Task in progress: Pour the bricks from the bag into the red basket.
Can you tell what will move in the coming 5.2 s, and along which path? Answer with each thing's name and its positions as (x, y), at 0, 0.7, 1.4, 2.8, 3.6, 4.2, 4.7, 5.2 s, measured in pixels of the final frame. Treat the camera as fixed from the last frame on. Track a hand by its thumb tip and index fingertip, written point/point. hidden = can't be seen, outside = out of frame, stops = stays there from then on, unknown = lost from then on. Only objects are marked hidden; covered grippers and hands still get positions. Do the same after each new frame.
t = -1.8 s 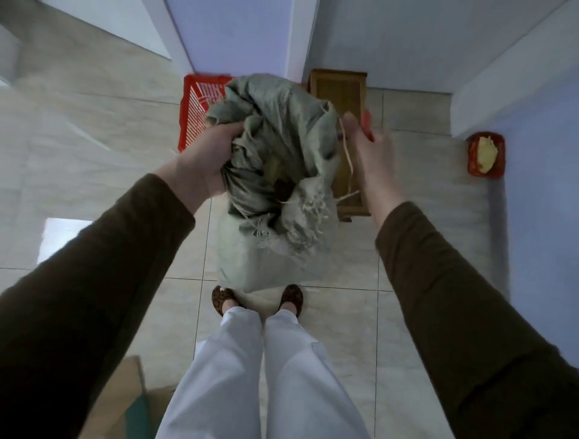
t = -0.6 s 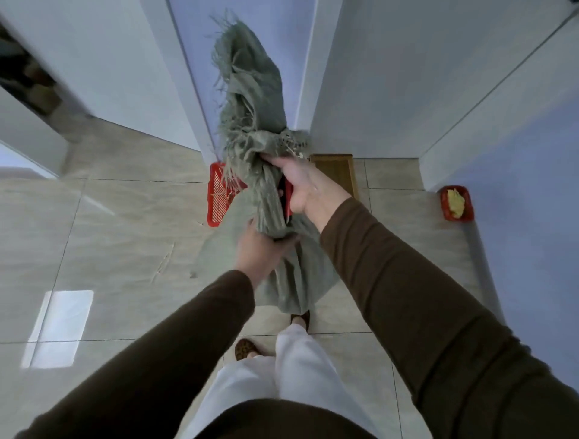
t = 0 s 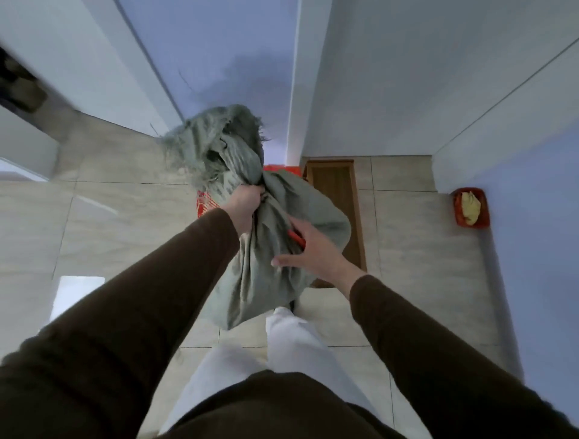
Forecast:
grey-green woven sack: (262, 222) (242, 195) (241, 215) (248, 226) (250, 237) (264, 195) (241, 150) (242, 158)
red utility knife: (297, 238) (274, 180) (268, 224) (300, 237) (267, 275) (319, 271) (318, 206) (269, 100)
left hand: (263, 189)/(273, 192) (257, 256)/(230, 229) (251, 172)/(252, 186) (215, 253)/(214, 247) (213, 298)/(211, 303) (234, 152)/(239, 154) (171, 85)/(176, 92) (222, 112)/(224, 115)
right hand: (269, 260)/(281, 218) (251, 170)/(260, 176) (235, 227)/(248, 221) (288, 228)/(284, 228) (257, 268)/(255, 269) (314, 259)/(318, 256) (311, 191)/(310, 195) (244, 100)/(252, 90)

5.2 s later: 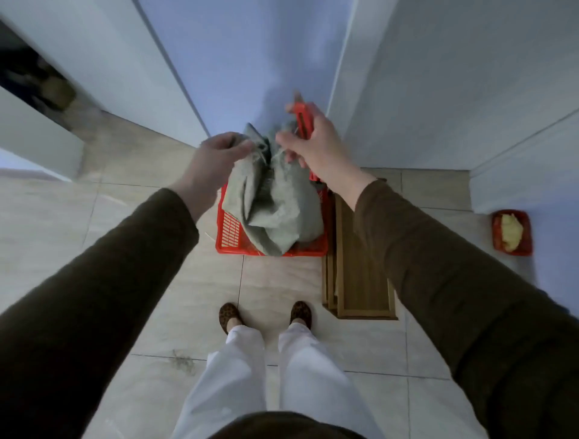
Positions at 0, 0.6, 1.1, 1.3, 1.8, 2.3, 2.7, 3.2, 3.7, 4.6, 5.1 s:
grey-green woven sack: (271, 195) (283, 185) (278, 178) (280, 163) (270, 147) (269, 120) (286, 67) (272, 78) (246, 79) (270, 90) (284, 135)
red utility knife: (307, 134) (305, 91) (299, 71) (299, 45) outside outside outside outside outside outside outside
left hand: (253, 147)/(255, 149) (237, 128)/(260, 145) (245, 101)/(255, 113) (239, 85)/(248, 100) (228, 42)/(250, 69) outside/(228, 15) outside outside outside outside outside
right hand: (278, 133)/(288, 121) (275, 93)/(272, 86) (271, 55)/(270, 57) (271, 29)/(266, 23) outside outside outside outside outside unknown

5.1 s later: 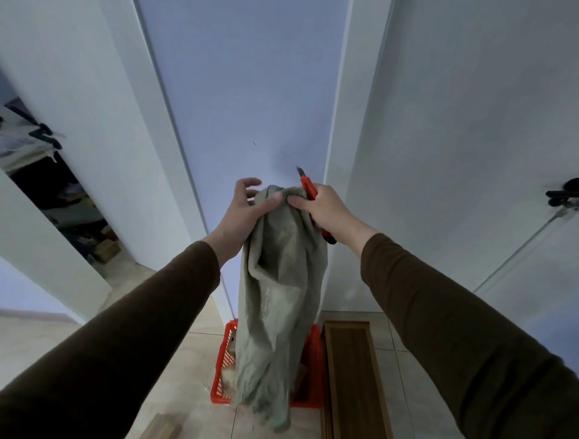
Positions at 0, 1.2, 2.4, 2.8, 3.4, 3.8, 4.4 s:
grey-green woven sack: (280, 294) (289, 300) (285, 308) (289, 309) (300, 327) (295, 345) (294, 321)
red utility knife: (316, 205) (324, 252) (326, 274) (327, 269) (329, 263) (320, 266) (325, 253)
left hand: (282, 195)/(269, 184) (309, 248)/(295, 209) (301, 255)/(283, 225) (291, 225)/(281, 233) (293, 253)/(278, 234) (282, 240)/(277, 250) (303, 276)/(274, 233)
right hand: (287, 195)/(291, 199) (292, 220)/(283, 236) (295, 230)/(296, 239) (284, 265)/(295, 231) (299, 234)/(313, 234) (283, 281)/(295, 239) (298, 244)/(304, 252)

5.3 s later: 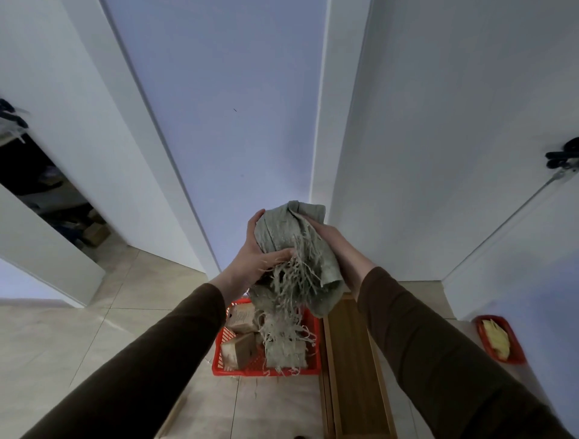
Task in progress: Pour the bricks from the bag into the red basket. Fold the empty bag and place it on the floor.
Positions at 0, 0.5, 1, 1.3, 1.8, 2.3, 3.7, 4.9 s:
grey-green woven sack: (294, 258) (288, 250) (346, 273) (420, 323) outside outside outside outside
red utility knife: hidden hidden (372, 334) (445, 403) outside outside outside outside
left hand: (294, 257)/(268, 213) (284, 231)/(275, 232) (332, 240)/(357, 267) (438, 343)/(423, 311) outside outside outside outside
right hand: (294, 217)/(294, 228) (290, 241)/(314, 221) (348, 275)/(376, 262) (435, 335)/(459, 328) outside outside outside outside

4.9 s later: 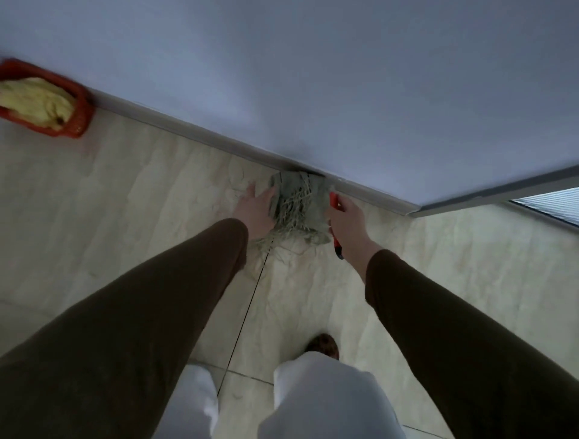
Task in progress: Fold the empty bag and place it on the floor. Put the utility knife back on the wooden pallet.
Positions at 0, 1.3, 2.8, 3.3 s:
grey-green woven sack: (300, 206) (289, 215) stops
red utility knife: (336, 224) hidden outside outside

